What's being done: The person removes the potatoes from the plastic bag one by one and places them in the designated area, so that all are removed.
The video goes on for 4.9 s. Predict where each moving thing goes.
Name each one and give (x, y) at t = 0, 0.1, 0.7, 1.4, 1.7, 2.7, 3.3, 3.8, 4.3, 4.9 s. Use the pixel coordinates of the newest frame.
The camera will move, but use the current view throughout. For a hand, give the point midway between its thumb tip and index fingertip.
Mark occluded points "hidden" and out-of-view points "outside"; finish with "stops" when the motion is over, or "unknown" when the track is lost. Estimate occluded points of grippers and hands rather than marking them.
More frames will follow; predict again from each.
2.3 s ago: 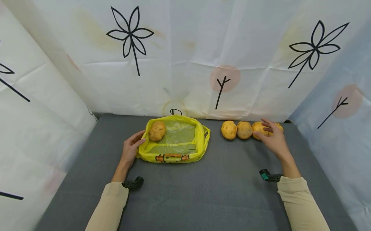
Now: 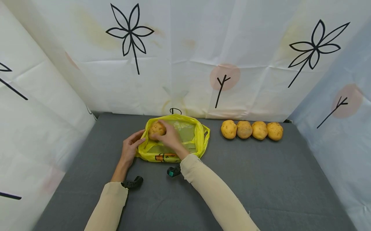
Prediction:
yellow-brown potato: (157, 131) (157, 131) (158, 131) (167, 131) (173, 131) (204, 128) (228, 127) (247, 128) (262, 129) (277, 132)
right hand: (154, 127) (153, 128) (153, 129) (163, 130) (168, 130) (203, 127) (228, 125) (247, 125) (264, 126) (279, 128)

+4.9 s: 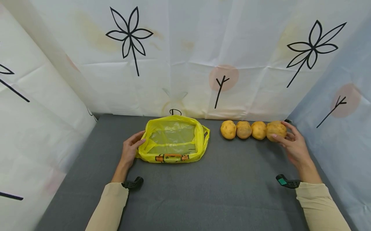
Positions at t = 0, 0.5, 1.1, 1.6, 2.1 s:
yellow-brown potato: (276, 132) (293, 131) (293, 133) (290, 132) (289, 132)
right hand: (278, 127) (295, 127) stops

